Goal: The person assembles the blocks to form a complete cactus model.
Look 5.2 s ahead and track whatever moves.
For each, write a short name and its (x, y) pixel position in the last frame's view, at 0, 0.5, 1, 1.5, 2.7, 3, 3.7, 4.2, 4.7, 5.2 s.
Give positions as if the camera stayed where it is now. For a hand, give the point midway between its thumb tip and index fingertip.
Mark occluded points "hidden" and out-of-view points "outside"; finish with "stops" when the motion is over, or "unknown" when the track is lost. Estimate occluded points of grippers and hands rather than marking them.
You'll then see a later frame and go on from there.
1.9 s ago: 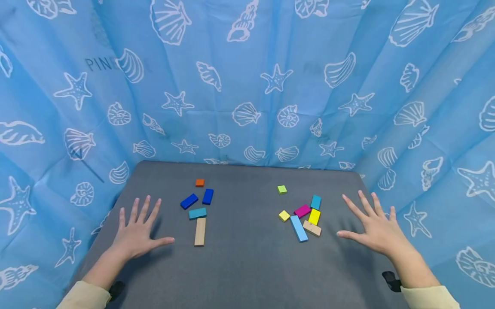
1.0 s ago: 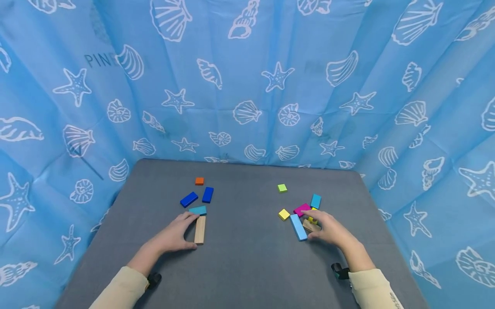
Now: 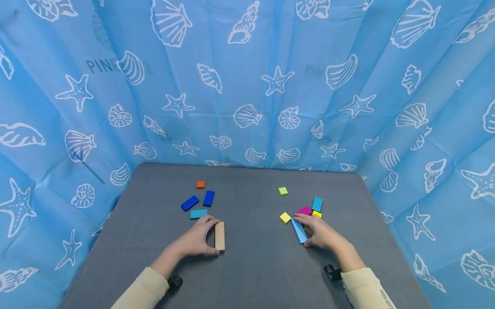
long plain wooden block: (220, 236) (240, 243) (251, 252) stops
long light blue block: (299, 230) (298, 229) (298, 230) (295, 226) (254, 225) stops
left hand: (226, 237) (246, 244) (258, 253) (257, 252) (255, 255) (255, 255) (256, 254) (261, 240) (262, 244) (261, 244)
right hand: (302, 231) (303, 231) (302, 231) (298, 224) (256, 224) (254, 223) (255, 223) (263, 214) (286, 211) (290, 218)

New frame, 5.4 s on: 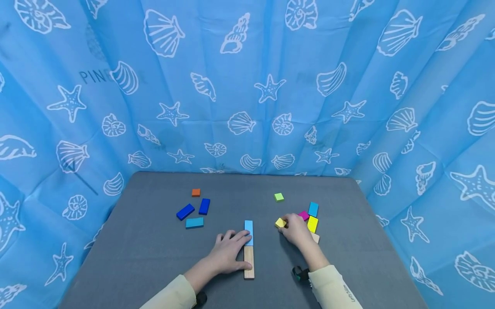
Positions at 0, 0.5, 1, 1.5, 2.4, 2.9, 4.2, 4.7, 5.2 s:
small yellow square block: (281, 222) (268, 215) (255, 212) (249, 214) stops
short plain wooden block: (316, 238) (316, 238) (316, 238) (316, 238) (316, 238) (316, 238) (310, 235) (309, 239) (296, 229)
right hand: (285, 224) (272, 217) (259, 213) (253, 214) (257, 213) (277, 217) (314, 236) (314, 241) (300, 230)

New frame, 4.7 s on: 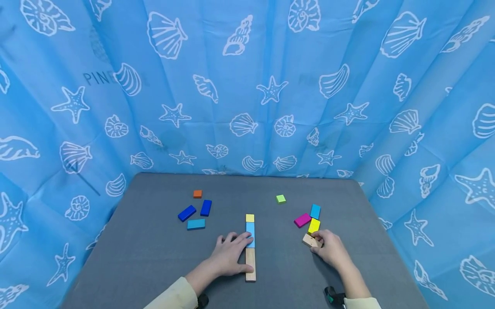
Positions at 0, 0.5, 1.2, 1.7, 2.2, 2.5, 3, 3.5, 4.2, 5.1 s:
short plain wooden block: (311, 241) (298, 231) (273, 229) (265, 229) stops
right hand: (317, 243) (302, 232) (278, 229) (268, 229) (266, 229) (272, 222) (293, 219) (315, 223) (320, 228) (310, 220)

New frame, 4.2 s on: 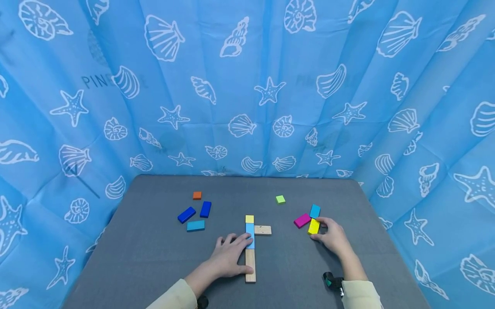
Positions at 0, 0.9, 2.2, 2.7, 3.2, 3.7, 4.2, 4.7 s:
yellow rectangular block: (314, 227) (306, 220) (268, 216) stops
right hand: (320, 228) (310, 220) (272, 216) (272, 218) (276, 212) (298, 214) (307, 219) (304, 219)

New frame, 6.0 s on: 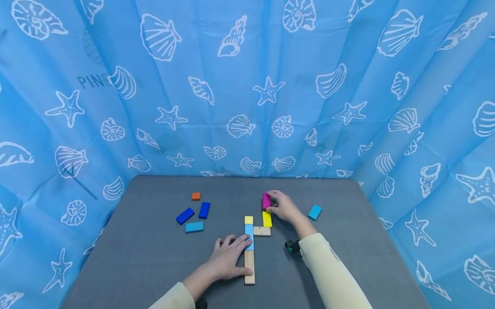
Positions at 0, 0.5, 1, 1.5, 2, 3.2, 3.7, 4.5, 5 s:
right hand: (271, 201) (271, 202) (271, 202) (270, 203) (270, 205) (267, 222) (267, 221) unknown

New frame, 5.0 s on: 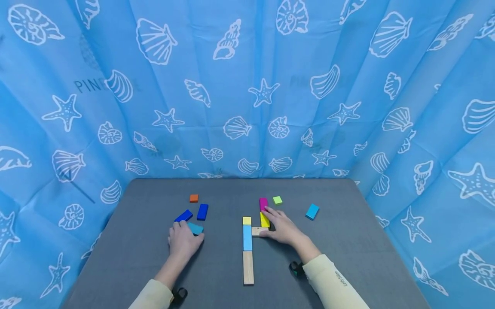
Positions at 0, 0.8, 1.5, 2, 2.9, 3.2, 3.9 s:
teal block: (195, 228) (216, 222) (232, 213) (240, 204) (247, 208) stops
left hand: (199, 229) (223, 222) (238, 213) (245, 204) (252, 208) (252, 209) (254, 213)

